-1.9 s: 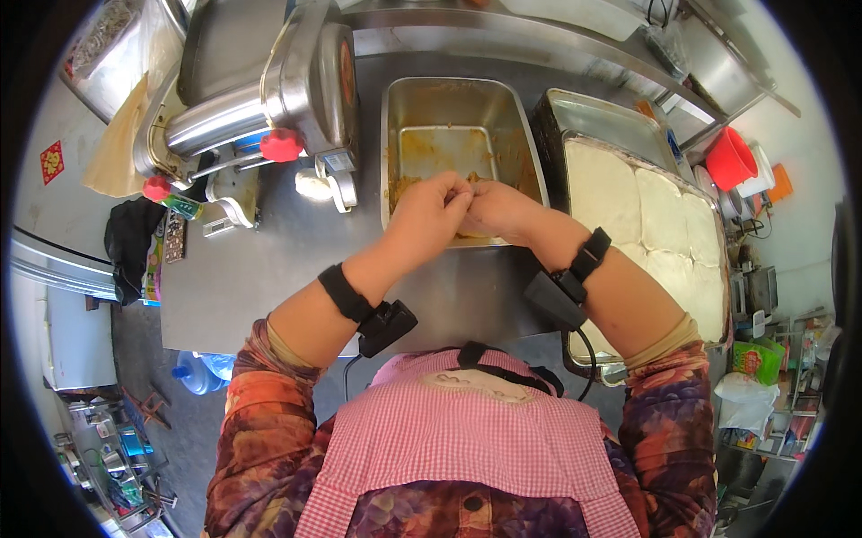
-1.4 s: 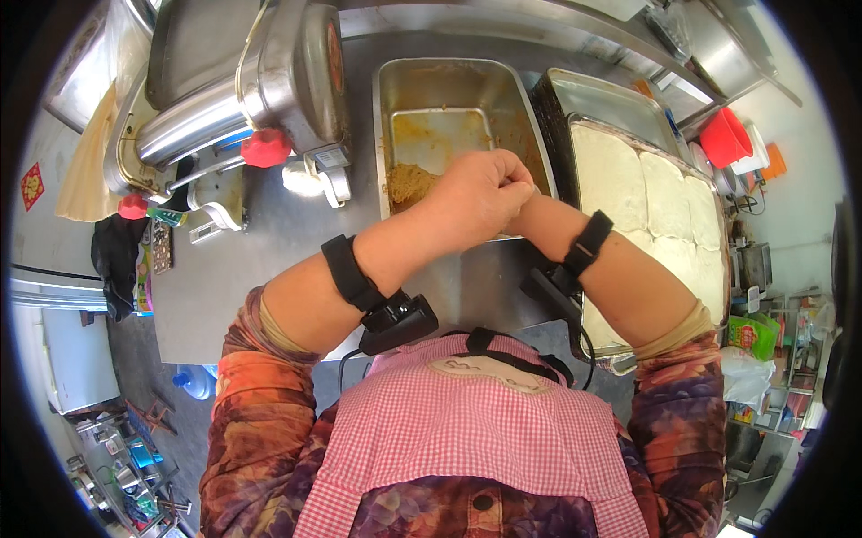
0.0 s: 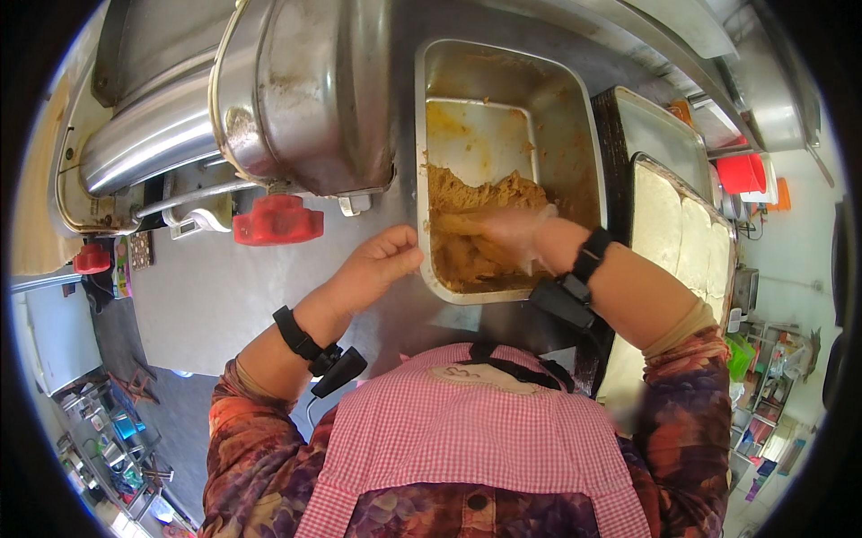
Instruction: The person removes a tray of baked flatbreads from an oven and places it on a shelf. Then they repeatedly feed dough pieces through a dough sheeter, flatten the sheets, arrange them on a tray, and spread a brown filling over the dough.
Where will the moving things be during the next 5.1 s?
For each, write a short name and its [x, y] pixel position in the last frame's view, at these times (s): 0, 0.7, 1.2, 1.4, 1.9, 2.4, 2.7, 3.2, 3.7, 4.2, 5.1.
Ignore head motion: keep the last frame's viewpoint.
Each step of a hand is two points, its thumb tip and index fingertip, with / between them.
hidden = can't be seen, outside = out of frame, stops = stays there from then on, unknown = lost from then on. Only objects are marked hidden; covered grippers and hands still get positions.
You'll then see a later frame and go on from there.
handful of brown filling: [471, 231] [517, 247] [718, 266] [709, 226] [705, 283] [685, 298] [683, 298] [656, 319] [657, 325] [679, 341] [657, 342]
left hand: [422, 254]/[429, 252] [402, 250]/[415, 244] [461, 329]/[466, 321] [559, 342]/[562, 317] [576, 338]/[575, 296] [576, 335]/[578, 293] [577, 332]/[577, 291] [579, 330]/[570, 293] [573, 324]/[566, 289] [570, 324]/[564, 288] [564, 322]/[553, 288]
right hand: [444, 218]/[436, 243] [529, 189]/[484, 203] [744, 248]/[726, 243] [699, 219]/[697, 215] [691, 306]/[686, 291] [677, 302]/[673, 289] [690, 294]/[677, 288] [649, 331]/[643, 327] [653, 330]/[649, 324] [673, 345]/[668, 344] [657, 344]/[653, 338]

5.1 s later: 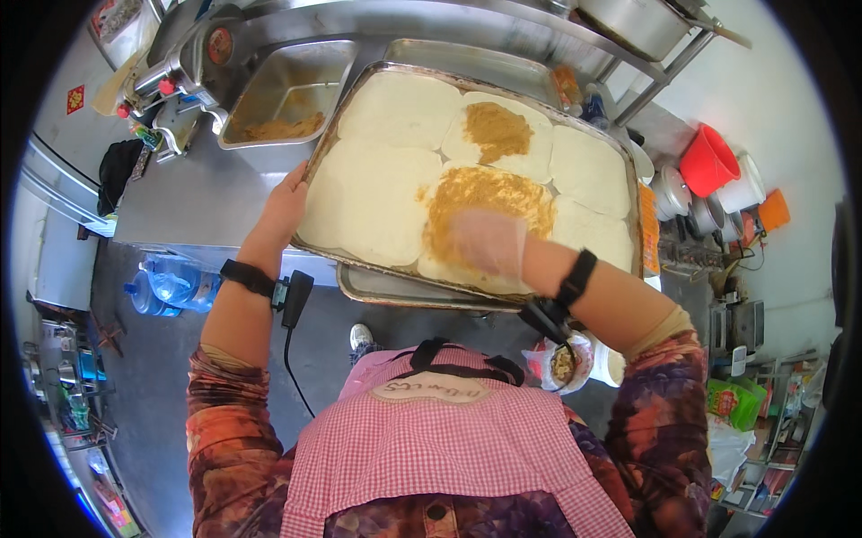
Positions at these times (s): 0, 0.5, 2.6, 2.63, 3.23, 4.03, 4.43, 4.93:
handful of brown filling: [453, 237] [540, 258] [566, 155] [568, 152] [565, 156] [603, 177] [559, 175] [612, 178]
left hand: [304, 183]/[306, 164] [307, 181]/[311, 163] [291, 195]/[294, 173] stops
right hand: [463, 249]/[461, 245] [543, 282]/[526, 281] [578, 152]/[575, 148] [582, 158]/[580, 155] [571, 166]/[569, 161] [603, 186]/[605, 184] [569, 178]/[572, 174] [602, 181]/[605, 181]

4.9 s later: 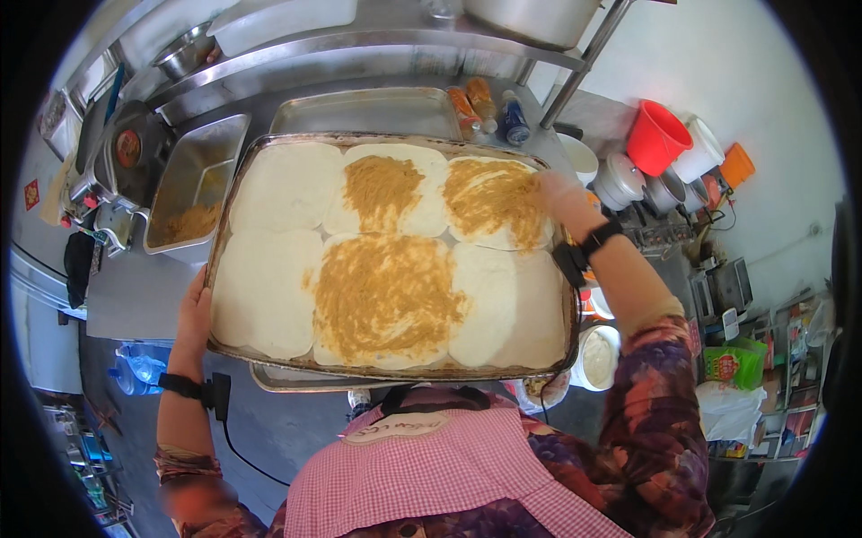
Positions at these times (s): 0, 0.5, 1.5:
handful of brown filling: [531, 198] [460, 211] [507, 239]
right hand: [519, 205]/[524, 203] [472, 214]/[475, 211] [517, 243]/[519, 235]

